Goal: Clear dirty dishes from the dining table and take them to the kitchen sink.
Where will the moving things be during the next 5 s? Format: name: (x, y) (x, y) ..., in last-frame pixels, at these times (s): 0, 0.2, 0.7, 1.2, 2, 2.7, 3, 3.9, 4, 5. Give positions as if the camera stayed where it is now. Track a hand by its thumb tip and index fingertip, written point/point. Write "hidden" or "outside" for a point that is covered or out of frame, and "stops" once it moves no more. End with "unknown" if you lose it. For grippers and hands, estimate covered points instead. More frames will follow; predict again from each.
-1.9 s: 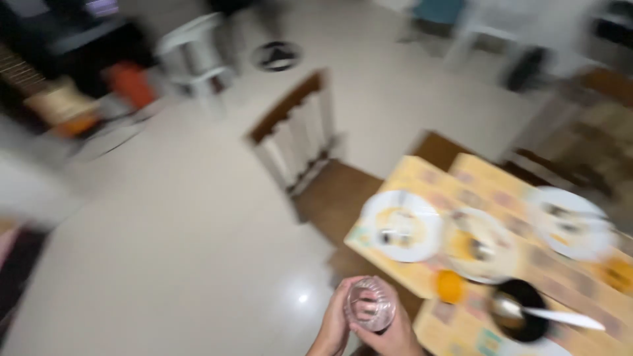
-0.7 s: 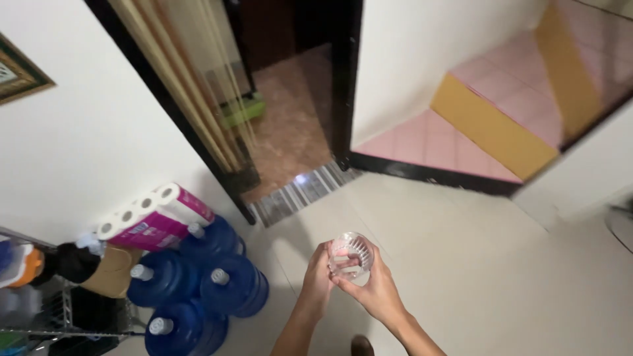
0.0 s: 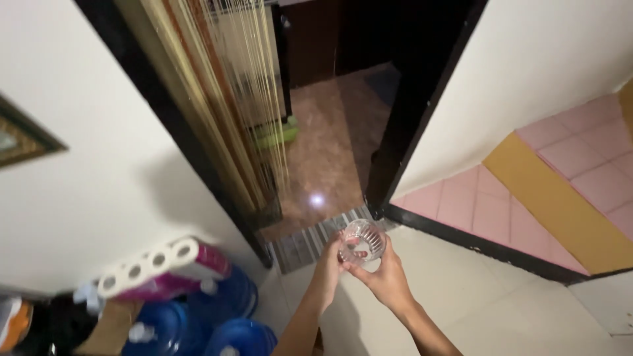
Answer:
clear ribbed drinking glass: (361, 243) (344, 204) (332, 134) (333, 77) (326, 12) outside outside outside outside outside
left hand: (337, 234)/(354, 230) (323, 202)/(336, 200) (314, 132)/(326, 131) (318, 78)/(328, 85) (309, 4)/(319, 7) outside outside outside outside outside
right hand: (346, 266)/(371, 227) (326, 221)/(350, 187) (319, 141)/(339, 120) (322, 71)/(334, 59) (316, 18)/(331, 9) outside outside outside outside outside

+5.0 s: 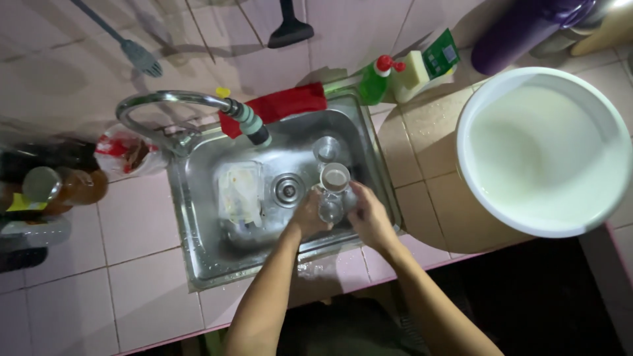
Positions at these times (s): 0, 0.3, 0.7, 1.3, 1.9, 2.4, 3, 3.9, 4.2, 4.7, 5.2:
left hand: (332, 225)/(321, 187) (334, 224)/(326, 190) (337, 223)/(314, 184) (201, 317)/(176, 305) outside outside outside outside outside outside outside
right hand: (353, 213)/(352, 182) (368, 218)/(365, 199) (365, 217)/(366, 195) (240, 279)/(237, 257) outside outside outside outside outside outside outside

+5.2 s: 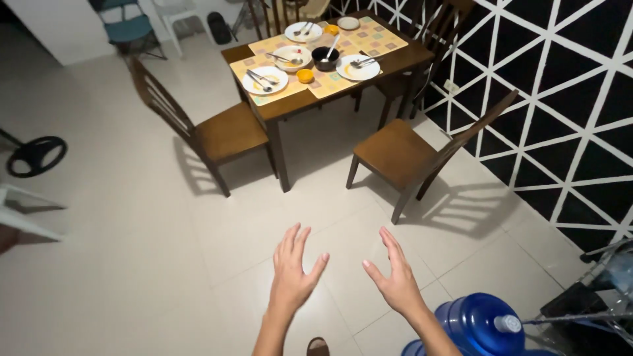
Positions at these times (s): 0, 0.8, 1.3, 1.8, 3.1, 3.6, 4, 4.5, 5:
white plate with orange sauce ring: (358, 67) (358, 67) (358, 67) (358, 67) (371, 60) (371, 61) (377, 48) (396, 78) (413, 166)
metal spoon: (363, 61) (363, 61) (363, 61) (363, 61) (384, 50) (388, 59) (390, 54) (398, 85) (400, 172)
metal fork: (367, 64) (367, 64) (367, 64) (367, 64) (384, 61) (385, 69) (382, 63) (389, 93) (390, 175)
left hand: (327, 256)/(308, 229) (335, 98)/(324, 87) (338, 57)/(332, 51) (342, 88)/(334, 89) (346, 65)/(346, 65) (349, 53)/(352, 58) (357, 29)/(365, 37) (387, 56)/(398, 70) (436, 142)/(438, 164)
right hand: (365, 263)/(383, 229) (357, 107)/(369, 90) (350, 66)/(361, 55) (353, 53)/(364, 48) (422, 45)/(401, 60) (400, 60)/(387, 68) (407, 59)/(396, 65) (415, 99)/(411, 104) (399, 210)/(406, 214)

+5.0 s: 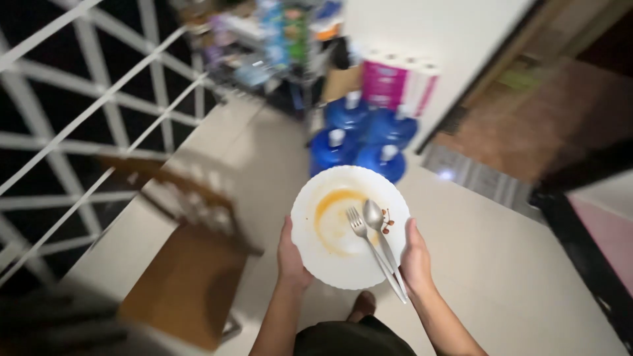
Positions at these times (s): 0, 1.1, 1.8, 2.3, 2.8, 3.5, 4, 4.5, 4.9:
white plate with orange sauce ring: (350, 227) (614, 110) outside outside outside outside outside outside outside
metal spoon: (381, 235) outside outside outside outside outside outside outside outside
metal fork: (373, 249) outside outside outside outside outside outside outside outside
left hand: (288, 216)/(317, 205) (571, 79)/(585, 93) outside outside outside outside outside outside outside
right hand: (414, 220)/(391, 216) outside/(629, 147) outside outside outside outside outside outside outside

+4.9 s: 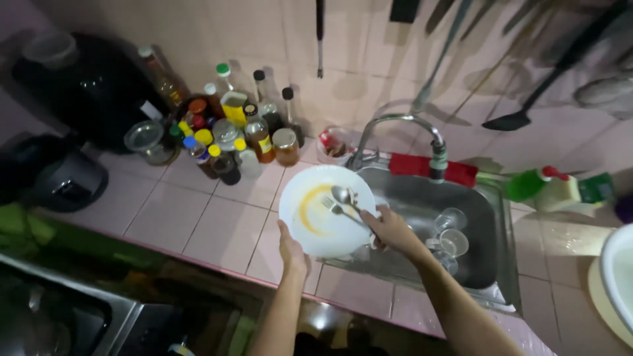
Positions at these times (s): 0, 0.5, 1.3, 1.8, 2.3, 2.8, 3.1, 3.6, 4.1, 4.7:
white plate with orange sauce ring: (327, 211) (312, 190) (313, 186) (307, 215) (300, 229) (301, 228) (301, 224) (298, 236) stops
metal spoon: (351, 204) (331, 178) (335, 167) (377, 197) (373, 227) (369, 218) (369, 220) (369, 220) hidden hidden
metal fork: (345, 215) (361, 207) (361, 207) (361, 207) (361, 207) (361, 207) hidden hidden hidden hidden
left hand: (281, 224)/(297, 216) (278, 212)/(289, 203) (287, 208)/(293, 199) (269, 231)/(282, 222) (264, 246)/(275, 236) (267, 237)/(273, 241) (271, 241)/(273, 243) (268, 257)/(268, 263) (263, 300)/(246, 286) outside
right hand: (366, 213)/(371, 219) (353, 191)/(357, 192) (355, 177)/(361, 177) (392, 214)/(396, 218) (375, 249)/(381, 244) (366, 236)/(368, 235) (344, 230)/(341, 230) (342, 244)/(338, 240) (317, 268)/(318, 242) outside

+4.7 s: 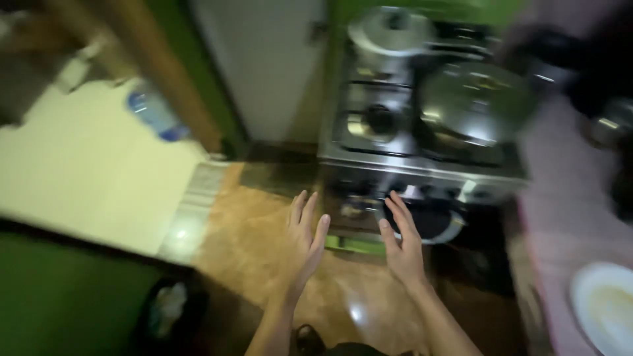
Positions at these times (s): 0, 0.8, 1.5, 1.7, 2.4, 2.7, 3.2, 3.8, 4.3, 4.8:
left hand: (325, 218)/(314, 196) (112, 154)/(106, 152) (29, 90)/(27, 92) outside outside outside outside outside outside outside
right hand: (382, 222)/(387, 201) (141, 136)/(140, 122) (62, 68)/(62, 68) (36, 62)/(38, 60) outside outside outside outside outside outside

